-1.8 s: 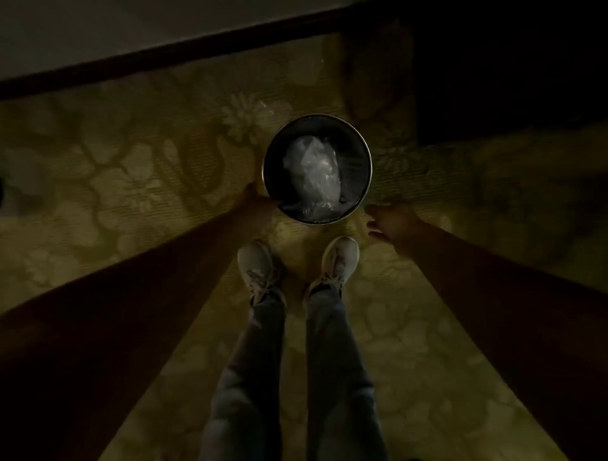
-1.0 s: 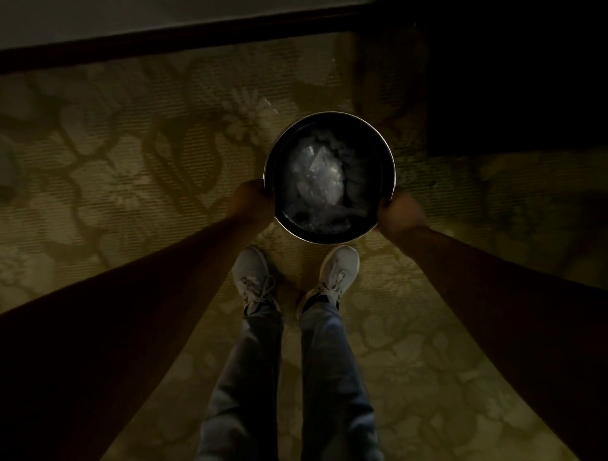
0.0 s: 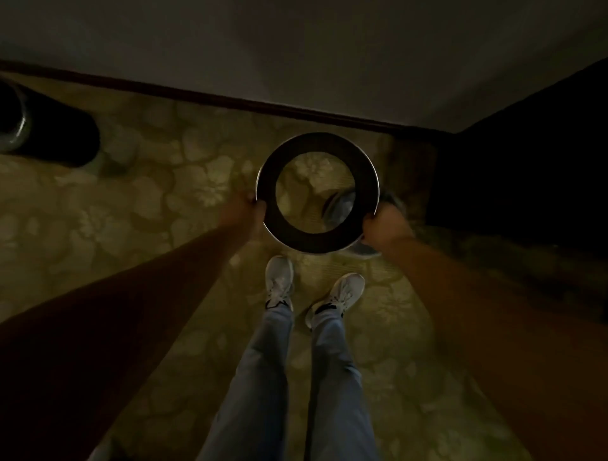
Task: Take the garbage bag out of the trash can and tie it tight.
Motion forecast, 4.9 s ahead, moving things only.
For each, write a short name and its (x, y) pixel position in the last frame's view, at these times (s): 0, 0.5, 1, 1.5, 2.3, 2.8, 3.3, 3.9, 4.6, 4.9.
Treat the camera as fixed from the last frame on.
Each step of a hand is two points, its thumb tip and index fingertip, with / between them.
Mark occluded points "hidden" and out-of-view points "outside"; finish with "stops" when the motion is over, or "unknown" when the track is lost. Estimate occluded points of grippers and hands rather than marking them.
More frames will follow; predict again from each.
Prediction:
black trash can shell with metal rim: (317, 193) (256, 206) (261, 213) (266, 211) stops
clear plastic garbage bag: (353, 219) (353, 219) (353, 219) (364, 218) (358, 229) (430, 211) outside hidden hidden hidden
left hand: (260, 200)/(262, 209) (223, 217)/(227, 220) (247, 228)/(233, 221) (344, 217)/(329, 209) (348, 226)/(348, 227) (381, 198)/(384, 194) unknown
right hand: (369, 213)/(367, 219) (295, 215)/(299, 218) (301, 229)/(299, 223) (391, 231)/(421, 223) (375, 243)/(372, 243) (510, 248)/(503, 244) outside unknown

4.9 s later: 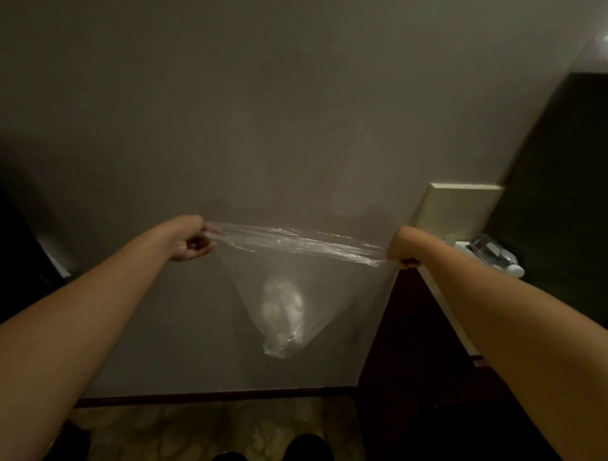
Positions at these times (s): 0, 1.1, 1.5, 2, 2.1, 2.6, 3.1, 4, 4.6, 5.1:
clear plastic garbage bag: (290, 287) (288, 273) (285, 278) (313, 269) (315, 257) (305, 266) (282, 269) (299, 197) (303, 183) (309, 200)
left hand: (206, 234)/(221, 232) (265, 191)/(263, 179) (297, 220)/(302, 227) (316, 200)/(318, 214) (310, 191)/(316, 203) (307, 204)/(303, 228) (295, 214)/(293, 232) (292, 156)/(300, 169) (270, 206)/(275, 212) (311, 222)/(318, 219)
right hand: (398, 260)/(399, 268) (292, 198)/(301, 204) (288, 172)/(288, 179) (347, 153)/(331, 178) (359, 162)/(346, 182) (368, 159)/(355, 154) (354, 173)/(356, 168) (289, 202)/(294, 199) (344, 160)/(316, 175) (313, 194)/(306, 201)

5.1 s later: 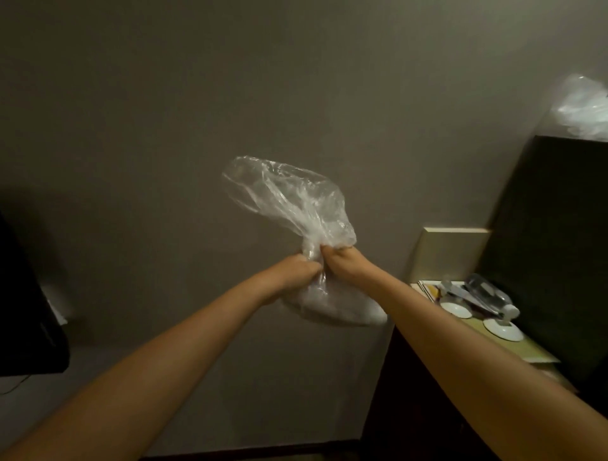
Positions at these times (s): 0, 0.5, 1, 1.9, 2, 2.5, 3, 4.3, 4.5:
clear plastic garbage bag: (317, 249) (289, 282) (292, 278) (321, 266) (317, 269) (299, 294) (318, 275) (376, 264) (361, 253)
left hand: (321, 270)/(326, 266) (322, 294)/(310, 291) (323, 289)/(318, 282) (335, 293)/(330, 270) (327, 279)/(329, 275) (291, 289)/(302, 297) (321, 271)/(325, 276) (319, 286)/(325, 236) (308, 257)/(313, 243)
right hand: (321, 244)/(314, 250) (294, 237)/(291, 258) (292, 268)/(294, 275) (300, 220)/(325, 228) (302, 218)/(327, 229) (379, 195)/(385, 215) (328, 211)/(320, 227) unknown

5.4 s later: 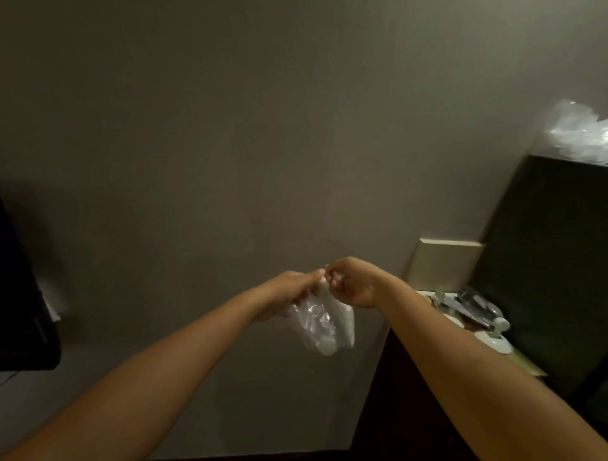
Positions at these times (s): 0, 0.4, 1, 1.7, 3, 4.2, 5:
clear plastic garbage bag: (323, 318) (302, 283) (293, 296) (303, 281) (312, 277) (317, 288) (398, 311)
left hand: (325, 271)/(320, 295) (324, 246)/(327, 260) (321, 250)/(307, 271) (317, 251)/(321, 246) (318, 230)/(319, 238) (324, 236)/(326, 237) (388, 248)/(391, 245)
right hand: (325, 273)/(326, 275) (326, 240)/(326, 237) (317, 271)/(312, 261) (321, 263)/(314, 254) (312, 237)/(315, 229) (345, 250)/(337, 234) (397, 298)/(398, 276)

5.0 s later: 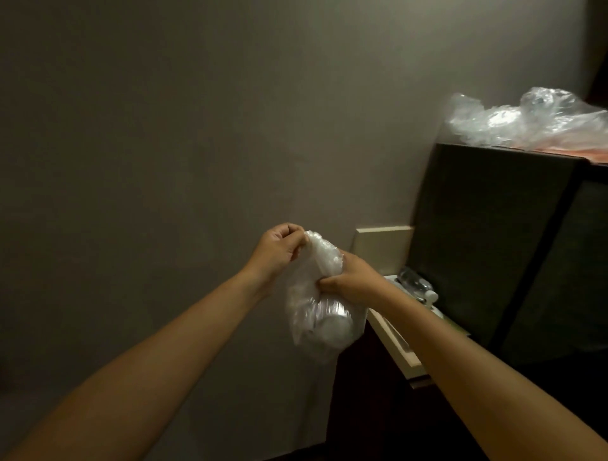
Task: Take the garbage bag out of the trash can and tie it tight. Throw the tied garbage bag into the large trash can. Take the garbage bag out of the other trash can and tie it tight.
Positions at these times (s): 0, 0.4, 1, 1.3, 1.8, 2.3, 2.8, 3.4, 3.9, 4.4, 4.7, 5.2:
clear plastic garbage bag: (323, 299) (424, 336) (532, 393) outside outside outside outside outside hidden hidden hidden hidden
left hand: (306, 242)/(306, 238) (404, 264)/(407, 265) (534, 339)/(526, 322) outside outside outside outside outside outside unknown
right hand: (318, 287)/(318, 267) (414, 307)/(413, 298) (534, 349)/(529, 347) outside outside outside outside outside outside unknown

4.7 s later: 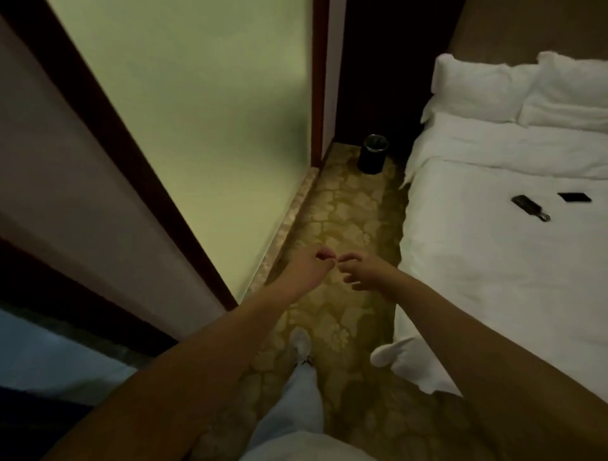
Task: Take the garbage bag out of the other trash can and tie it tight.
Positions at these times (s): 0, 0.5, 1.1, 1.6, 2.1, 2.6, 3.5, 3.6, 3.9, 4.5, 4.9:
black trash can shell with metal rim: (373, 154) (373, 154) (373, 154) (373, 154) (373, 154) (373, 154) (373, 154) (373, 154) (373, 154) (374, 152) (374, 140)
left hand: (333, 258)/(336, 256) (350, 190)/(351, 191) (360, 137)/(361, 139) (387, 94)/(387, 97) (395, 71)/(396, 72) (387, 59)/(388, 60) (381, 112)/(382, 114) (381, 121)/(381, 124) (376, 140)/(367, 147) (372, 145)/(369, 148) (375, 138)/(370, 139)
right hand: (337, 264)/(336, 263) (358, 190)/(358, 192) (369, 136)/(367, 139) (396, 92)/(394, 94) (402, 68)/(399, 69) (396, 53)/(393, 56) (391, 108)/(390, 109) (391, 118)/(389, 119) (388, 137)/(388, 141) (382, 141)/(382, 144) (384, 129)/(382, 131)

